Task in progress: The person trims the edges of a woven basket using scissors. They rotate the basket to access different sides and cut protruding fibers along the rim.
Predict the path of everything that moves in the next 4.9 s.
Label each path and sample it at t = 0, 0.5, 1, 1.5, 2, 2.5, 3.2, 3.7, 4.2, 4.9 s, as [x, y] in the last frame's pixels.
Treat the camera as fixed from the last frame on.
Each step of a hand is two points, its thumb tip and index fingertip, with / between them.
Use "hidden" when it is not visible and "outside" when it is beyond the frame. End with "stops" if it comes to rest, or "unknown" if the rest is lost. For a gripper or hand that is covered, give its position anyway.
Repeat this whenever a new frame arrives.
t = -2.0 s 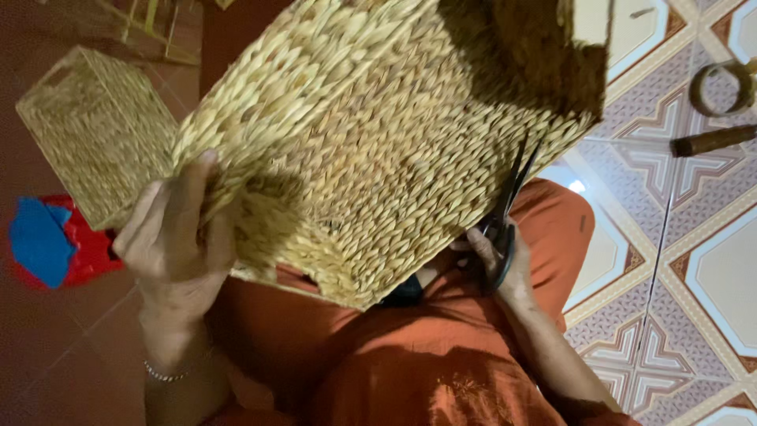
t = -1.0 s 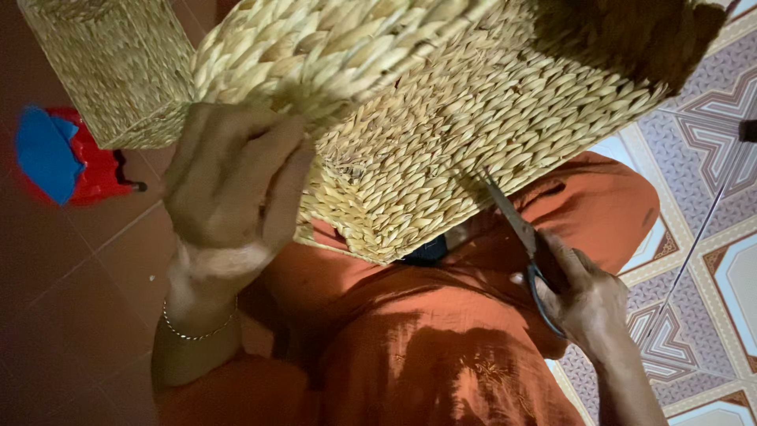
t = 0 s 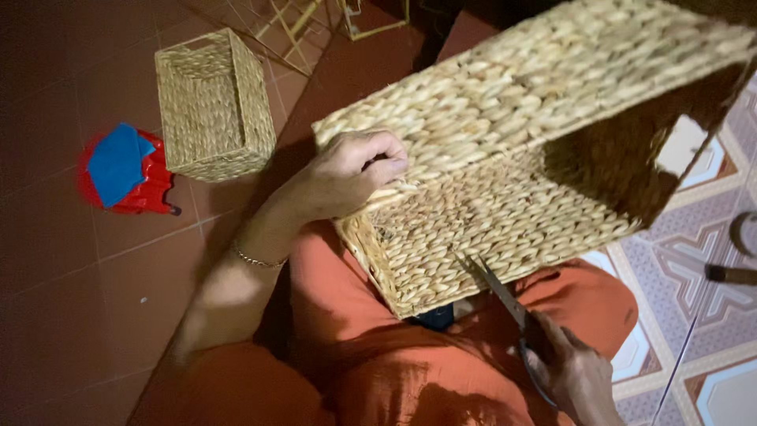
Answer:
large woven basket: [520, 148] [512, 153] [514, 175] [528, 176] [528, 170] [514, 173] [518, 175] [532, 169] [532, 167] [550, 172]
black-handled scissors: [523, 319] [535, 318] [633, 323] [597, 321] [586, 313] [590, 315] [554, 312] [461, 262] [416, 230] [434, 230]
left hand: [401, 164]/[403, 172] [406, 184]/[408, 169] [404, 149]/[401, 155] [418, 140]/[413, 152] [417, 172]/[404, 133] [366, 141]/[399, 122] [365, 139]/[401, 112] [368, 154]/[398, 118] [378, 157]/[407, 124] [381, 155]/[391, 104]
right hand: [524, 349]/[540, 311] [538, 345]/[554, 309] [620, 349]/[654, 328] [594, 346]/[615, 318] [586, 344]/[600, 312] [588, 345]/[606, 313] [561, 345]/[574, 314] [459, 278]/[458, 251] [405, 238]/[414, 236] [438, 240]/[428, 234]

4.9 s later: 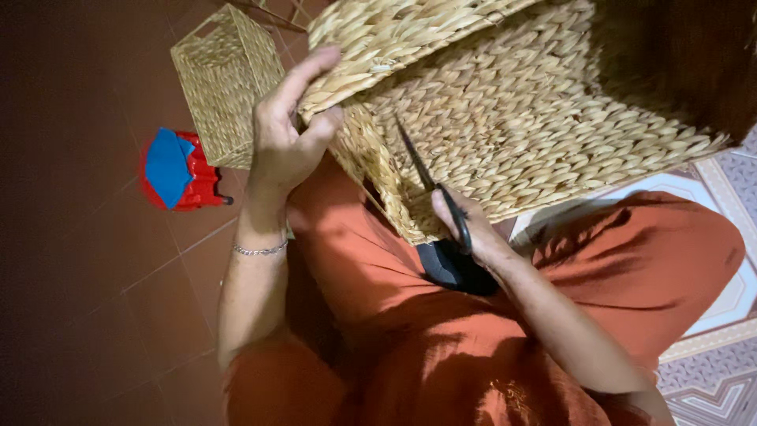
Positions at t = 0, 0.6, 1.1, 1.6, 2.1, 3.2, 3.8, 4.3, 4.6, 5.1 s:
large woven basket: [526, 95] [523, 95] [526, 86] [521, 85] [486, 76] [509, 48] [502, 51] [521, 34] [514, 50] [484, 45]
black-handled scissors: [432, 187] [413, 176] [412, 223] [445, 222] [727, 156] outside outside [651, 201] [668, 211] [602, 218]
left hand: [332, 114]/[331, 55] [337, 113]/[334, 60] [300, 74]/[332, 43] [265, 91]/[295, 55] [278, 153]/[291, 113] [306, 89]/[298, 56] [299, 87]/[283, 57] [312, 89]/[300, 50] [321, 95]/[314, 55] [358, 123]/[356, 114]
right hand: [435, 196]/[429, 191] [414, 186]/[409, 192] [412, 252]/[418, 213] [446, 254]/[452, 221] [665, 174]/[701, 166] outside [739, 212]/outside [623, 245]/[673, 183] [636, 259]/[675, 213] [589, 258]/[622, 203]

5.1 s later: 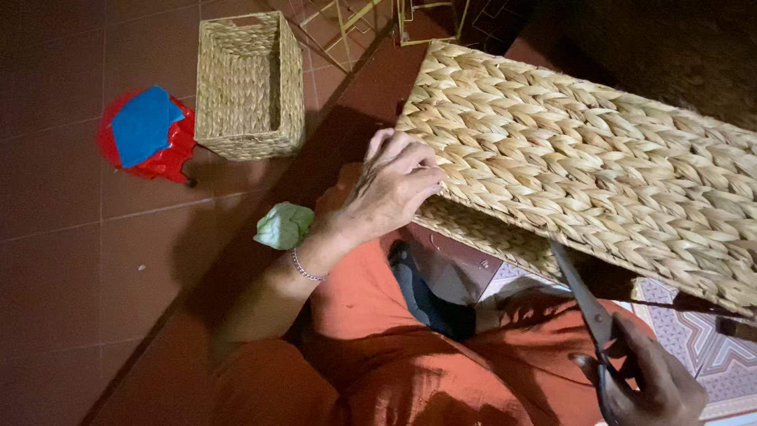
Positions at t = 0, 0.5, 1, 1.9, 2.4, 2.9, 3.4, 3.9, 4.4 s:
large woven basket: [574, 172] [577, 177] [578, 175] [576, 175] [579, 179] [532, 176] [523, 187] [537, 179] [560, 175]
black-handled scissors: [597, 325] [553, 291] [535, 277] [494, 244] [608, 269] outside outside outside outside
left hand: [436, 187]/[439, 180] [435, 197]/[436, 192] [427, 176]/[438, 176] [402, 193]/[394, 126] [387, 154]/[376, 113] [396, 92]/[389, 86] [398, 111]/[400, 90] [397, 168]/[388, 116] [383, 145]/[389, 124]
right hand: [579, 356]/[616, 318] [555, 319]/[578, 277] [543, 309]/[558, 262] [501, 281]/[511, 227] [586, 296]/[626, 261] outside outside outside outside

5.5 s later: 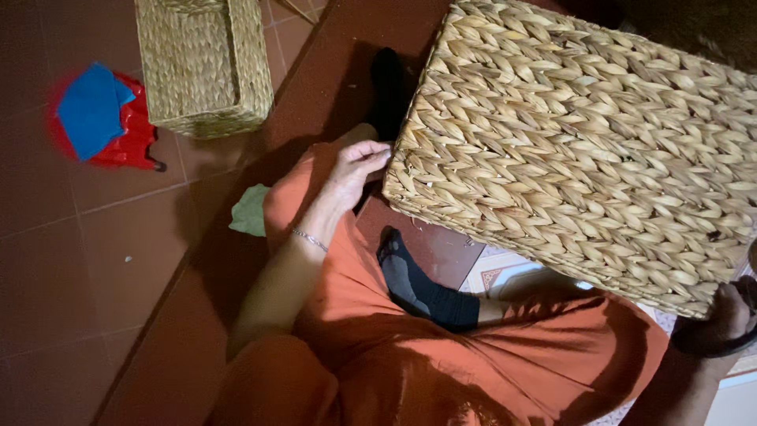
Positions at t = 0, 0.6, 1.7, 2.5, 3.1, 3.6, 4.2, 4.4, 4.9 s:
large woven basket: [580, 154] [603, 160] [596, 154] [596, 154] [596, 154] [596, 154] [596, 154] [596, 154] [595, 177]
black-handled scissors: [724, 325] hidden [470, 319] [452, 271] [450, 273] [453, 264] [468, 301] [592, 302] outside
left hand: [385, 153]/[391, 148] [418, 188]/[418, 186] [440, 215]/[438, 215] [443, 213]/[438, 215] [434, 213]/[429, 214] [411, 198]/[410, 199] [406, 192]/[408, 193] [411, 180]/[411, 171] [436, 108]/[412, 83]
right hand: [717, 302]/[715, 305] outside/[752, 271] [495, 330]/[467, 363] [452, 280]/[446, 281] [448, 281]/[444, 272] [449, 270]/[446, 281] [467, 327]/[472, 294] [589, 326]/[576, 311] outside

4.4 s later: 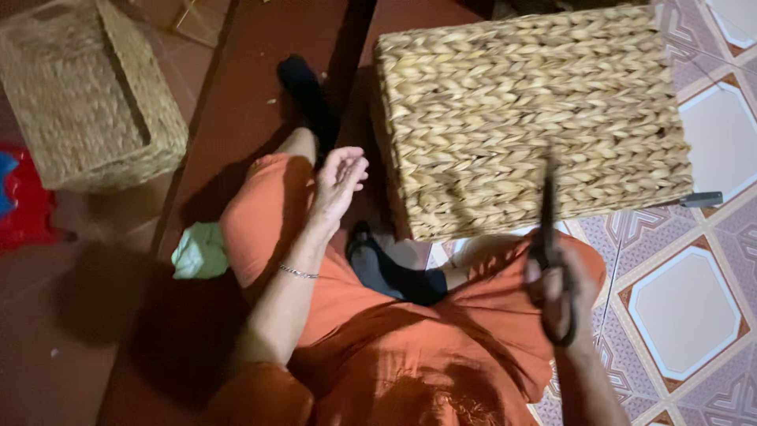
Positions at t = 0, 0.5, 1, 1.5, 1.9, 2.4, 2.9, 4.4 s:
large woven basket: [530, 121] [528, 131] [544, 133] [543, 135] [549, 139] [555, 137] stops
black-handled scissors: [549, 243] [728, 213] [710, 222] [708, 223] [701, 226] [536, 153] [525, 150] [655, 163]
left hand: [362, 163]/[360, 154] [374, 85]/[343, 64] [446, 103]/[439, 90] [436, 98]/[443, 102] [433, 93]/[433, 96] [425, 95]/[441, 86] [427, 97]/[444, 89] [441, 118]/[451, 117]
right hand: [552, 264]/[537, 254] [697, 214]/[724, 206] [697, 201]/[705, 194] [695, 200]/[707, 191] [681, 217]/[700, 200] [544, 181]/[551, 134] [529, 180]/[536, 132] [629, 189]/[658, 174]

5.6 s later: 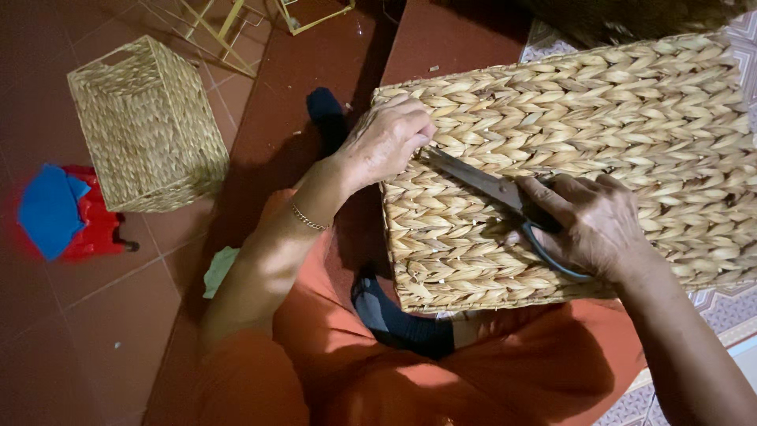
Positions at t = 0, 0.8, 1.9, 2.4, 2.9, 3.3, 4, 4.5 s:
large woven basket: [574, 175] [576, 176] [561, 173] [552, 177] [512, 152] [508, 155] [508, 194] [535, 186]
black-handled scissors: [511, 198] [492, 192] hidden outside [752, 233] [750, 235] [736, 167] hidden
left hand: [426, 137]/[423, 135] [426, 139]/[421, 136] [369, 114]/[346, 81] [403, 121]/[384, 69] [347, 53]/[341, 39] [325, 53]/[323, 55] [346, 87]/[347, 80] [337, 127]/[317, 96]
right hand: [523, 228]/[521, 175] [506, 221]/[503, 172] [750, 217]/outside outside [744, 258]/[727, 240] [738, 257]/[724, 244] [723, 184]/[711, 179] [752, 238]/[736, 224]

